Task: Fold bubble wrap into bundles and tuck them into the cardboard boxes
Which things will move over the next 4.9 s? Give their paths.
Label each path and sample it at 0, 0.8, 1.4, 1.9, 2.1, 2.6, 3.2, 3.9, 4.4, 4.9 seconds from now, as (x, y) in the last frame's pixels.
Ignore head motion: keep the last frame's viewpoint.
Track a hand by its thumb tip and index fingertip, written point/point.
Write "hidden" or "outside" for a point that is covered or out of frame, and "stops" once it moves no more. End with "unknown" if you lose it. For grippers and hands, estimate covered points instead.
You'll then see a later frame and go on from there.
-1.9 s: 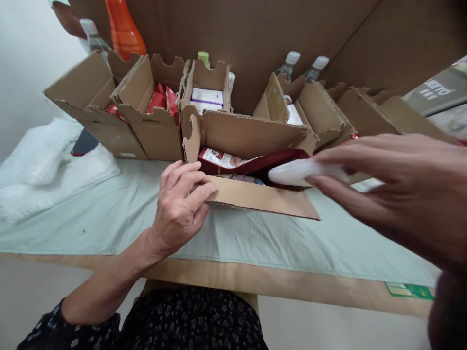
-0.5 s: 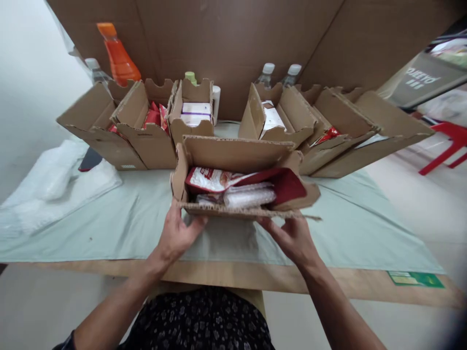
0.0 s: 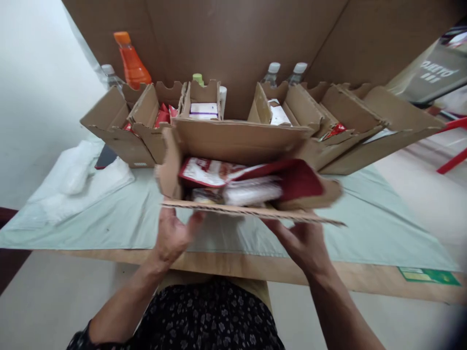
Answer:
cardboard box with dark red snack packets: (241, 175) (275, 207) (271, 180) (277, 171) (272, 168) (262, 153) (249, 138) (244, 124) (241, 103) (241, 103)
folded bubble wrap bundle: (252, 192) (272, 217) (280, 182) (280, 178) (270, 177) (252, 166) (234, 141) (231, 125) (231, 120) hidden
left hand: (203, 207)/(194, 186) (218, 197)/(225, 179) (220, 190)/(217, 173) (244, 210)/(236, 174) (240, 205)/(232, 169) (240, 213)/(232, 171) (234, 207)/(226, 171) (235, 209)/(238, 183) (237, 218)/(243, 204) (194, 169)/(196, 163)
right hand: (262, 214)/(267, 215) (273, 260)/(284, 253) (276, 222)/(283, 220) (275, 215)/(287, 206) (267, 211)/(281, 204) (253, 196)/(269, 191) (249, 172)/(258, 172) (237, 173)/(234, 167) (238, 170)/(234, 162) unknown

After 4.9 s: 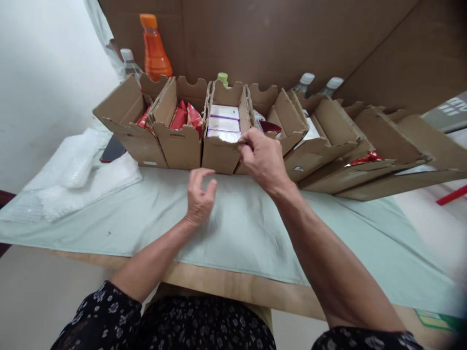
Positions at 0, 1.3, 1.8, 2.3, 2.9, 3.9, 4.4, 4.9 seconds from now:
cardboard box with white and purple packs: hidden (286, 180) (285, 180) (285, 180) (298, 189) (298, 189) (298, 189) (286, 184)
bubble wrap sheet: hidden (113, 177) (121, 170) (120, 168) (164, 203) (248, 272) (241, 258) (241, 259)
left hand: (212, 179)/(214, 173) (213, 197)/(217, 185) (129, 181)/(127, 171) (119, 175)/(122, 176) (158, 220)/(161, 219) (266, 226)/(267, 231) (228, 244)/(237, 234) (233, 209)/(230, 180)

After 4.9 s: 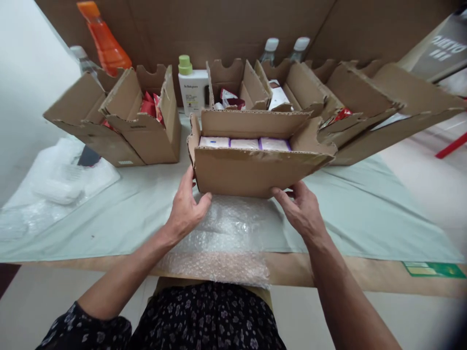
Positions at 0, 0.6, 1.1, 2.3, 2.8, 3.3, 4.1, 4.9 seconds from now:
bubble wrap sheet: (219, 238) (223, 234) (218, 232) (220, 247) (224, 247) (218, 239) (222, 247) (221, 246)
left hand: (208, 191)/(201, 162) (208, 222)/(220, 204) (195, 240)/(201, 214) (183, 292)/(199, 259) (178, 243)/(179, 248) (177, 235)/(177, 227) (176, 235)/(178, 219) (176, 230)/(177, 202)
right hand: (271, 184)/(274, 181) (261, 216)/(254, 201) (245, 236)/(245, 216) (272, 273)/(268, 277) (272, 284)/(259, 236) (262, 243)/(267, 227) (260, 263)/(276, 238) (249, 256)/(266, 234)

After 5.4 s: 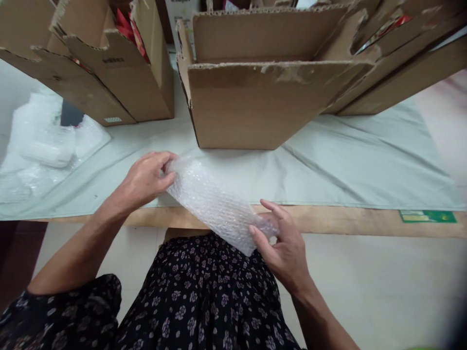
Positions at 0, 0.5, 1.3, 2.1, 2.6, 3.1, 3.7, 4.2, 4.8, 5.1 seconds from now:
bubble wrap sheet: (217, 204) (193, 201) (186, 187) (189, 181) (192, 192) (193, 208) (188, 198) (210, 211) (229, 223) (228, 214)
left hand: (173, 172)/(178, 165) (180, 152)/(190, 146) (169, 226)/(183, 193) (182, 210)/(180, 195) (180, 207)/(184, 198) (183, 216)/(185, 206) (175, 212)/(168, 192) (202, 211)/(206, 195) (221, 216)/(224, 201) (218, 206)/(218, 206)
right hand: (251, 224)/(258, 201) (204, 238)/(190, 232) (212, 230)/(199, 205) (206, 210)/(196, 207) (209, 210)/(203, 206) (204, 212)/(196, 208) (205, 200)/(199, 195) (215, 220)/(212, 209) (235, 211)/(232, 211) (233, 207)/(231, 205)

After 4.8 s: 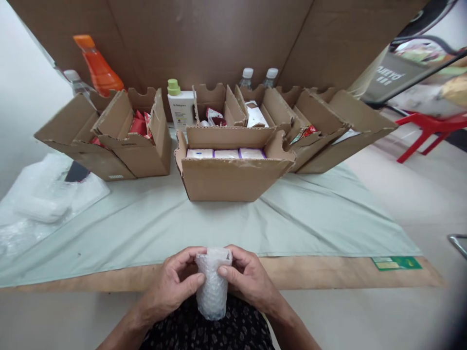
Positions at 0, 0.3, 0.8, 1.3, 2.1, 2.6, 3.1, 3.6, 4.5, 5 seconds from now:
bubble wrap sheet: (213, 282) (211, 272) (193, 271) (182, 297) (203, 250) (205, 244) (207, 249) (238, 246) (234, 148) (233, 154)
left hand: (205, 275)/(209, 255) (203, 262)/(203, 261) (183, 265)/(180, 263) (158, 269)/(154, 266) (160, 243)/(155, 242) (196, 261)/(203, 237) (170, 237)/(168, 234) (162, 225)/(156, 215) (185, 121)/(183, 132) (191, 118)/(189, 132)
right hand: (217, 269)/(216, 267) (215, 263)/(215, 261) (220, 258)/(201, 224) (224, 287)/(226, 277) (241, 237)/(243, 222) (219, 256)/(217, 233) (241, 237)/(243, 232) (303, 226)/(305, 212) (262, 137)/(280, 142) unknown

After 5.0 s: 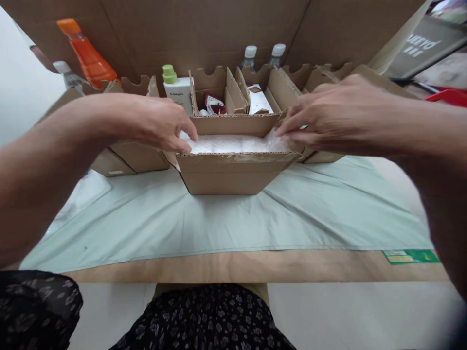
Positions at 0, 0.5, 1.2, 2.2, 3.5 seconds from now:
cardboard box with white and purple packs: (232, 157) (232, 158) (229, 180) (161, 169) (178, 120)
bubble wrap sheet: (233, 145) (231, 140) (230, 180) (160, 169) (175, 104)
left hand: (184, 107)/(184, 123) (205, 178)/(189, 150) (191, 222)/(162, 184) (200, 255)/(167, 222) (203, 221)/(206, 201)

